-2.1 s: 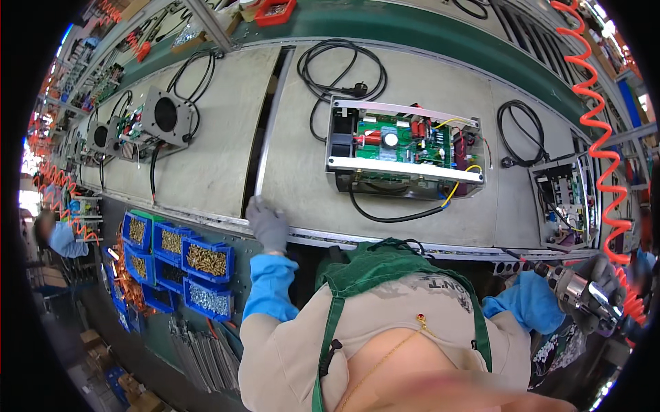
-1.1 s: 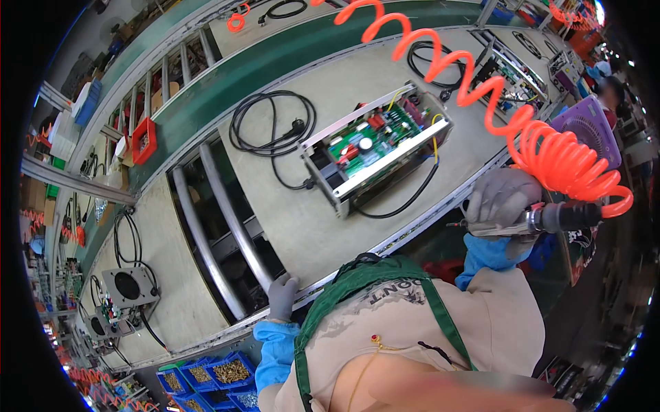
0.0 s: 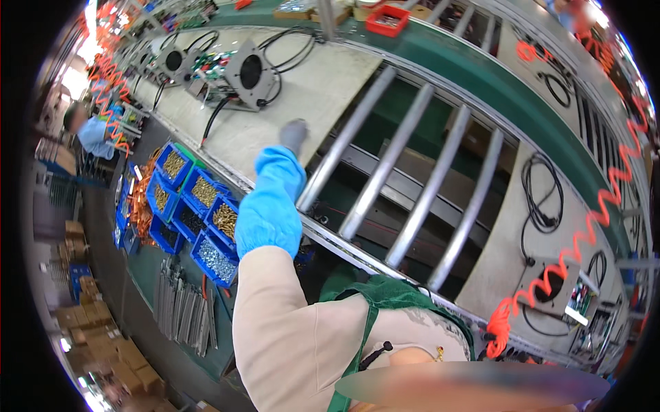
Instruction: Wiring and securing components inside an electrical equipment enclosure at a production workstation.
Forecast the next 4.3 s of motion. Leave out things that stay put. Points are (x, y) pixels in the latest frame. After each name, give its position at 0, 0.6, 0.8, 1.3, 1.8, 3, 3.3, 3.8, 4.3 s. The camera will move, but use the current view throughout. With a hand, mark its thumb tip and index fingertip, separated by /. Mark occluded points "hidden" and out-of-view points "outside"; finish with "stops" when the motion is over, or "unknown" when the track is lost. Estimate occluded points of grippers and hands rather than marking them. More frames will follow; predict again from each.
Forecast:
welder chassis with purple front panel: (233, 76) (232, 78) (248, 82) (348, 119) (393, 142) (394, 180) stops
grey pallet board: (284, 103) (288, 114) (306, 125) (374, 164) (381, 182) stops
left hand: (310, 132)/(307, 132) (257, 93)/(247, 92) (283, 104)/(275, 102) (403, 173)/(395, 160) (326, 164)/(310, 152) (339, 212)/(338, 205) (345, 209)/(347, 200) (355, 180)/(364, 180) (360, 171)/(356, 158)
right hand: (473, 323)/(477, 322) (476, 329)/(477, 331) (471, 326)/(474, 327) (442, 313)/(451, 302) (450, 190)/(468, 165) (389, 126)/(379, 115) (365, 139)/(352, 126) (345, 159)/(340, 155) (357, 136)/(354, 133)

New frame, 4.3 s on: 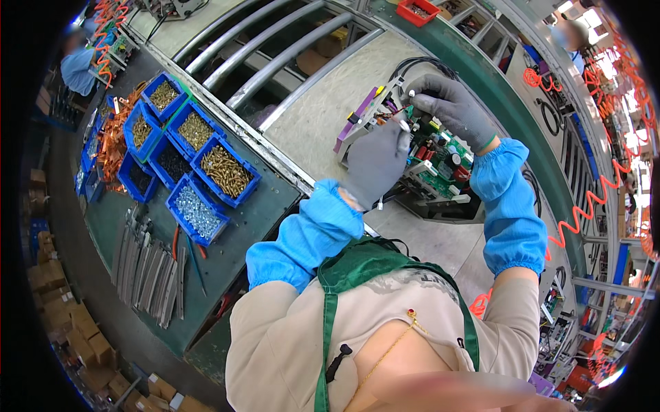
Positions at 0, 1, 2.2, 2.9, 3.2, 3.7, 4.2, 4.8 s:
left hand: (406, 135)/(403, 122) (379, 149)/(382, 141) (377, 164)/(384, 146) (380, 155)/(389, 132) (386, 143)/(386, 134) (394, 130)/(389, 125) (391, 128)/(396, 133) (379, 150)/(373, 143)
right hand: (414, 101)/(408, 98) (402, 131)/(396, 123) (389, 133)/(386, 126) (398, 114)/(407, 113) (388, 113)/(395, 118) (390, 115)/(391, 120) (401, 121)/(394, 116) (400, 121)/(396, 114)

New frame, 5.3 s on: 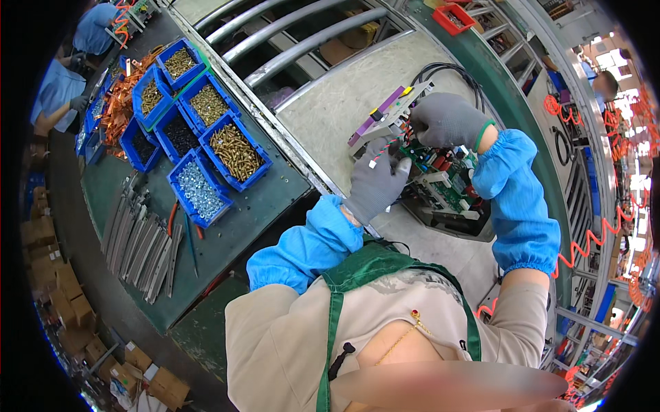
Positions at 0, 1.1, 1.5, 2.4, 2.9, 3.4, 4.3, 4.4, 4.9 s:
left hand: (406, 163)/(392, 146) (406, 161)/(402, 148) (395, 167)/(396, 151) (425, 164)/(422, 157) (420, 154)/(420, 151) (406, 160)/(408, 166) (420, 131)/(410, 126) (417, 129)/(408, 127) (411, 129)/(411, 131)
right hand: (426, 135)/(425, 128) (415, 138)/(424, 132) (413, 145)/(403, 133) (428, 143)/(427, 145) (429, 138)/(429, 142) (438, 118)/(441, 114) (426, 123)/(432, 117) stops

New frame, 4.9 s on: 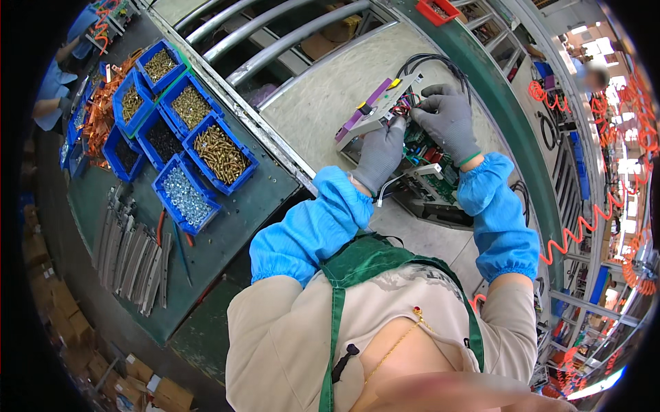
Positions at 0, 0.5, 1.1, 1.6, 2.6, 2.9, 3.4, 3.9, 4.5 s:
left hand: (400, 122)/(399, 124) (403, 118)/(406, 122) (404, 121)/(406, 123) (402, 119)/(405, 123) (403, 120)/(406, 125) (392, 186)/(385, 172) (376, 146)/(383, 137) (383, 129)/(391, 127) (389, 127)/(392, 119)
right hand: (416, 113)/(420, 110) (419, 117)/(426, 113) (419, 119)/(425, 116) (417, 114)/(426, 109) (417, 117)/(423, 111) (440, 119)/(442, 97) (435, 133)/(430, 119) (427, 127)/(417, 115) (418, 123)/(414, 112)

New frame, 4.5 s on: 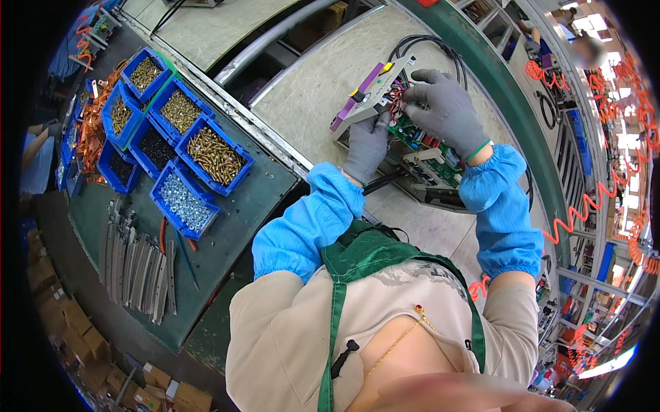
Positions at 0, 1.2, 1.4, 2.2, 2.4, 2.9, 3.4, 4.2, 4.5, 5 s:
left hand: (385, 113)/(387, 104) (404, 125)/(405, 122) (400, 123)/(400, 118) (397, 136)/(398, 118) (398, 136)/(400, 116) (395, 147)/(400, 117) (391, 155)/(398, 123) (378, 222)/(394, 187) (402, 239)/(396, 213) (410, 223)/(404, 202)
right hand: (414, 106)/(409, 95) (420, 126)/(408, 113) (420, 132)/(401, 106) (417, 105)/(416, 99) (417, 105)/(418, 98) (413, 105)/(413, 97) (411, 103)/(411, 97) (420, 212)/(416, 188) (396, 211)/(397, 188) (403, 209)/(404, 188)

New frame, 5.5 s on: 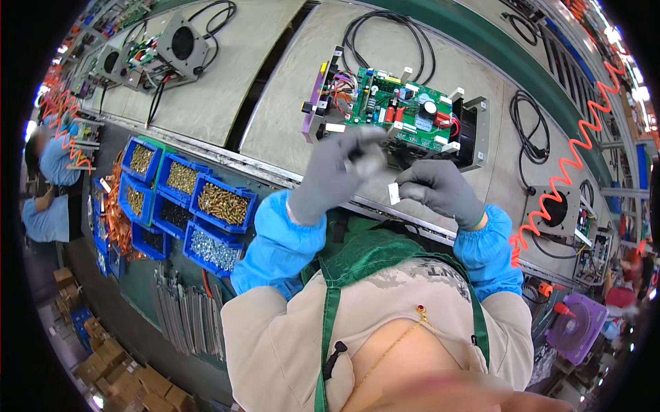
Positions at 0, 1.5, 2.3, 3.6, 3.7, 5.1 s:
left hand: (388, 164)/(382, 132) (390, 128)/(394, 119) (354, 150)/(354, 139) (386, 146)/(392, 141) (387, 148)/(393, 140) (401, 142)/(400, 137)
right hand: (399, 190)/(398, 185) (413, 139)/(408, 137) (401, 132)/(397, 122) (395, 114)/(392, 104) (395, 112)/(389, 101) (412, 122)/(411, 115)

